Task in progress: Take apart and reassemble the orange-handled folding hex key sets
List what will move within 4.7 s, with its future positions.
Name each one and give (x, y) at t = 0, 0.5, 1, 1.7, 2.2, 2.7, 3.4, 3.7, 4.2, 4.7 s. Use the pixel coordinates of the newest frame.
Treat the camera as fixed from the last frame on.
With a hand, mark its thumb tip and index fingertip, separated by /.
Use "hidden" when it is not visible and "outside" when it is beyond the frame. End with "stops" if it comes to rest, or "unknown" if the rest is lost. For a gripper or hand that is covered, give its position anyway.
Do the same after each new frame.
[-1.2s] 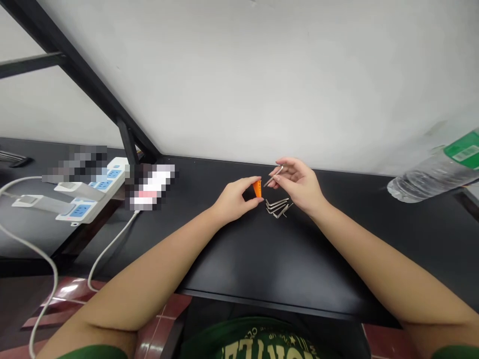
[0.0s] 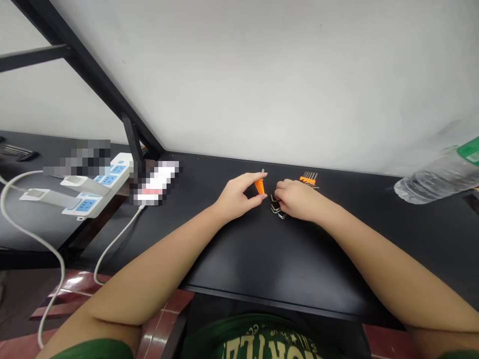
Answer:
silver hex key: (275, 199) (277, 177) (269, 181) hidden hidden hidden hidden hidden hidden hidden
silver hex key: hidden (278, 207) (278, 207) (278, 209) (278, 211) (279, 181) (269, 185) (262, 179) hidden hidden
silver hex key: hidden hidden hidden hidden hidden (279, 217) (279, 217) (279, 217) (275, 212) (272, 184)
right hand: (283, 201)/(280, 204) (279, 178)/(281, 166) (272, 185)/(265, 174) (281, 204)/(276, 205) (286, 207)/(284, 210) (277, 188)/(282, 177) (273, 187)/(267, 183) (272, 191)/(262, 180) (283, 214)/(281, 219) (276, 183)/(275, 172)

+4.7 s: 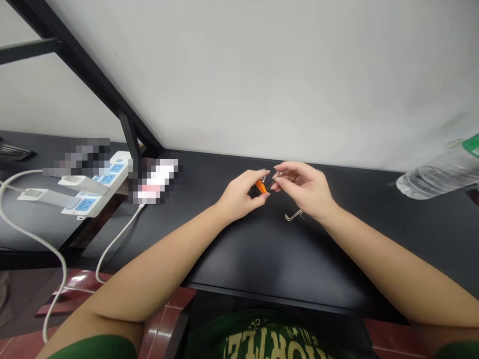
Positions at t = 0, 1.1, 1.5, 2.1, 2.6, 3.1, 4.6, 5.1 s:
orange hex key holder: (261, 186) (259, 182) (257, 177) (257, 180) (261, 185) (260, 187) (259, 186) (262, 189)
thin silver hex key: (293, 214) (293, 214) (293, 214) (280, 204) (272, 176) (269, 180) hidden hidden
thin silver hex key: (294, 217) (294, 217) (294, 217) (294, 217) (294, 217) (294, 217) (270, 211) (279, 178)
left hand: (266, 193)/(271, 174) (263, 188)/(264, 180) (264, 188)/(270, 184) (262, 188)/(267, 177) (266, 196)/(265, 170) (266, 198)/(266, 172) (263, 190)/(267, 182) (268, 195)/(269, 186)
right hand: (277, 180)/(276, 169) (293, 199)/(287, 201) (300, 212)/(298, 216) (293, 213)/(293, 216) (276, 180)/(275, 179) (278, 182)/(274, 185) (278, 216)/(278, 218) (276, 184)/(276, 168)

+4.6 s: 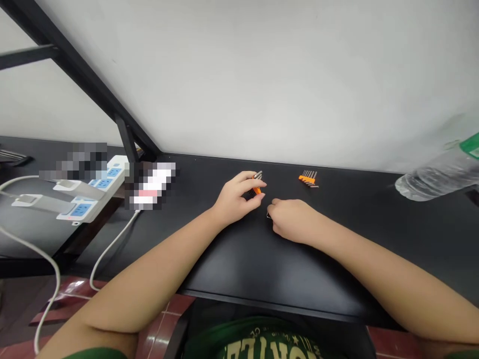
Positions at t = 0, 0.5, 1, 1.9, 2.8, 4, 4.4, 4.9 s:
large silver hex key: (257, 175) hidden hidden (260, 174) (266, 179) (265, 179) (260, 177) (259, 176)
thin silver hex key: (269, 215) (275, 182) (268, 189) (262, 187) hidden hidden hidden hidden
small silver hex key: (304, 219) (304, 219) (304, 219) (304, 219) (304, 219) (304, 219) (300, 219) (294, 218)
left hand: (261, 194)/(265, 186) (266, 198)/(267, 189) (266, 202)/(267, 185) (264, 195)/(258, 170) (266, 202)/(264, 172) (265, 199)/(266, 177) (264, 196)/(262, 174) (263, 194)/(261, 173)
right hand: (277, 220)/(277, 222) (274, 188)/(273, 172) (273, 190)/(267, 188) (263, 192)/(255, 178) (261, 190)/(269, 198) (320, 205)/(312, 205) (303, 218)/(300, 225) (300, 213)/(298, 218)

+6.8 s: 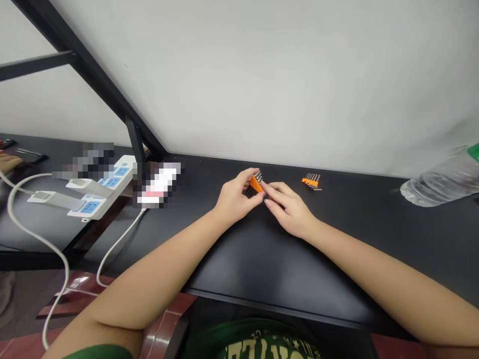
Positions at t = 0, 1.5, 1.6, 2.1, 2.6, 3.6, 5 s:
orange hex key holder: (310, 182) (281, 194) (278, 195) (280, 200) (276, 200) (263, 192) (264, 192)
bunch of silver hex keys: (312, 177) (285, 195) (283, 197) (274, 203) (286, 198) (301, 185) (278, 193)
left hand: (263, 193)/(259, 171) (283, 207)/(279, 184) (281, 206)/(279, 184) (282, 210)/(278, 192) (278, 208)/(274, 194) (267, 201)/(263, 190) (267, 200)/(267, 182)
right hand: (268, 202)/(257, 185) (280, 177)/(280, 189) (278, 178)/(279, 191) (276, 180)/(279, 196) (283, 176)/(286, 192) (300, 163)/(309, 179) (286, 191)/(282, 180)

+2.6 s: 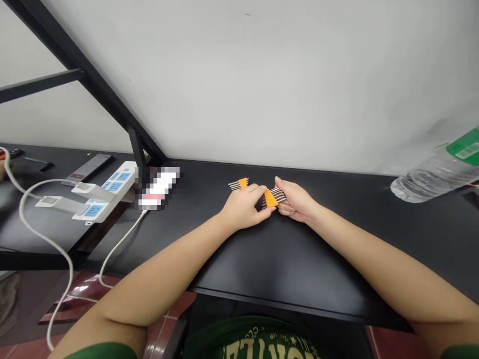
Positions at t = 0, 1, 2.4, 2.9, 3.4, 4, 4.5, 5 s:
orange hex key holder: (270, 199) (257, 192) (258, 192) (257, 192) (258, 194) (253, 191) stops
bunch of silver hex keys: (278, 196) (291, 184) (270, 188) stops
silver hex key: hidden hidden (279, 182) (272, 192) (267, 197) (275, 189) (286, 190) (300, 192)
left hand: (272, 208)/(268, 194) (262, 201)/(258, 190) (261, 200)/(261, 183) (262, 199)/(259, 184) (260, 200)/(260, 184) (255, 198)/(255, 187) (258, 201)/(256, 191) (258, 198)/(258, 182)
right hand: (275, 176)/(279, 192) (290, 164)/(300, 179) (277, 190)/(273, 180) (274, 193)/(270, 196) (267, 204)/(264, 193) (287, 195)/(280, 190) (300, 197)/(297, 198) (274, 197)/(278, 193)

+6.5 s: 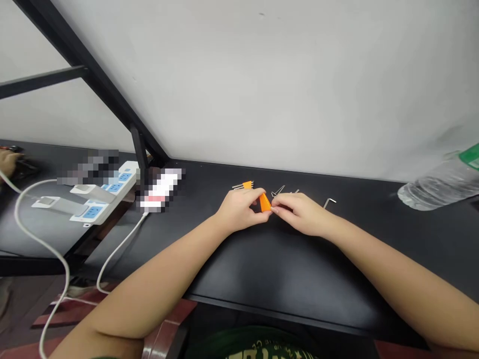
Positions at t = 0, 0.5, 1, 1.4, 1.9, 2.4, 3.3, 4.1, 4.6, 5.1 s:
silver hex key: (329, 201) (324, 209) (284, 206) (278, 208) (278, 209) (275, 210) (274, 206) hidden hidden hidden
silver hex key: hidden (292, 197) hidden hidden hidden hidden (289, 205) (278, 218) (283, 222) (283, 222)
left hand: (267, 211)/(266, 199) (266, 210)/(267, 195) (268, 211)/(269, 196) (270, 215)/(270, 203) (270, 215)/(269, 203) (270, 216)/(268, 208) (266, 211)/(273, 193) (256, 207)/(260, 195) (264, 210)/(268, 196) (268, 212)/(269, 202)
right hand: (274, 209)/(274, 215) (333, 207)/(325, 207) (293, 210)/(293, 212) (284, 208)/(279, 212) (286, 209)/(278, 212) (288, 212)/(280, 220) (300, 203)/(296, 206) (291, 223)/(294, 227) (291, 211)/(289, 211) (278, 204)/(276, 202)

